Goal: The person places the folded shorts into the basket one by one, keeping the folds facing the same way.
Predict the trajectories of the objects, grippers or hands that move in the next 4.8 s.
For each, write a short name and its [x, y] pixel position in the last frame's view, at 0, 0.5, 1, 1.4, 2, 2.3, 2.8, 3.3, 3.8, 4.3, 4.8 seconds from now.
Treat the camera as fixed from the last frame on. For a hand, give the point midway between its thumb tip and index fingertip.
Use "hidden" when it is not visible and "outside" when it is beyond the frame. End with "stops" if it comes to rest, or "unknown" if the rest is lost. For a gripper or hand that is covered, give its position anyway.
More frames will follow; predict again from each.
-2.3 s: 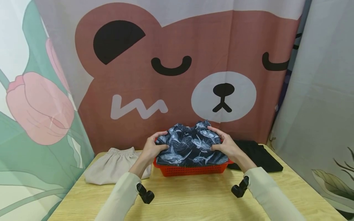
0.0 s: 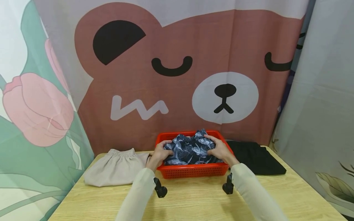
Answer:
left hand: [174, 148] [175, 150] [175, 152] [176, 152] [177, 152] [176, 153] [172, 148] [161, 144] [148, 146] [140, 157] [135, 169]
right hand: [208, 144] [208, 147] [209, 150] [209, 150] [209, 152] [210, 152] [206, 146] [196, 142] [184, 139] [168, 143] [161, 150]

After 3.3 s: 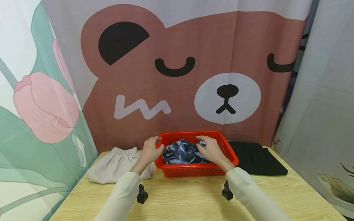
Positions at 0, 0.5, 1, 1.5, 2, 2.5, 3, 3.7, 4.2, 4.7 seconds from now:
beige shorts: [119, 165] [119, 165] [119, 165] [119, 165] [119, 165] [121, 164] [122, 167] [122, 173] [123, 180] [123, 186]
left hand: [164, 143] [150, 145] [142, 155] [137, 167] [138, 175] [140, 176] [141, 178] [143, 188] [142, 199] [144, 204]
right hand: [197, 141] [186, 138] [170, 142] [163, 148] [159, 154] [157, 159] stops

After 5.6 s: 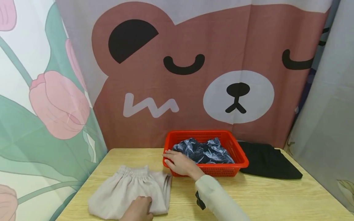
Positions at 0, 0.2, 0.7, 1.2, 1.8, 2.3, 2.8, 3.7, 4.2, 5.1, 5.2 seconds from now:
left hand: [151, 214] [151, 214] [153, 213] [155, 201] [146, 184] [124, 175] [110, 177] [108, 184] [110, 187] [117, 186] [118, 185]
right hand: [165, 159] [165, 159] [165, 159] [166, 155] [170, 154] [176, 156] [179, 167] [172, 183] [171, 186] [163, 187] [162, 186]

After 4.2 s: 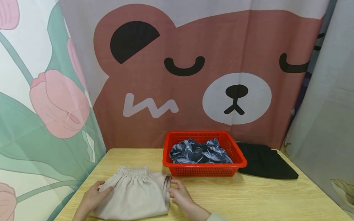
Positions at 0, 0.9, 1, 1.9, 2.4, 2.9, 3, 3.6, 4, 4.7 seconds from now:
beige shorts: [133, 193] [135, 194] [135, 193] [134, 194] [134, 191] [135, 181] [136, 180] [148, 170] [160, 168] [182, 160]
left hand: [109, 186] [116, 185] [118, 185] [118, 188] [116, 182] [116, 174] [116, 173] [128, 165] [141, 164] [159, 156]
right hand: [170, 185] [163, 186] [162, 186] [156, 193] [156, 187] [158, 176] [159, 174] [174, 163] [185, 161] [205, 153]

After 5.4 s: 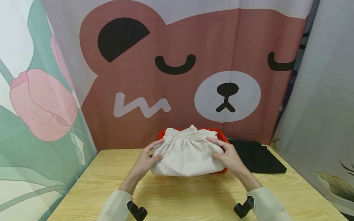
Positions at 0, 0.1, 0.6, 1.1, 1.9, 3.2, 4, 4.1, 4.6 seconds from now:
beige shorts: [188, 153] [188, 152] [192, 148] [193, 145] [193, 144] [192, 148] stops
left hand: [165, 149] [167, 148] [170, 144] [172, 141] [173, 140] [175, 148] [175, 151] stops
right hand: [211, 148] [212, 147] [215, 144] [215, 141] [213, 139] [212, 147] [214, 150] [214, 150] [217, 151]

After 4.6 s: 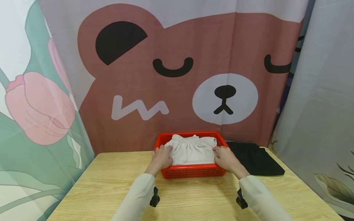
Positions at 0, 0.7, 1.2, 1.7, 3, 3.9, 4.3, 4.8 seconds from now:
left hand: [173, 154] [176, 149] [184, 144] [195, 142] [228, 149] [235, 160] stops
right hand: [216, 153] [217, 151] [223, 147] [234, 145] [241, 159] [242, 168] [243, 169] [244, 172]

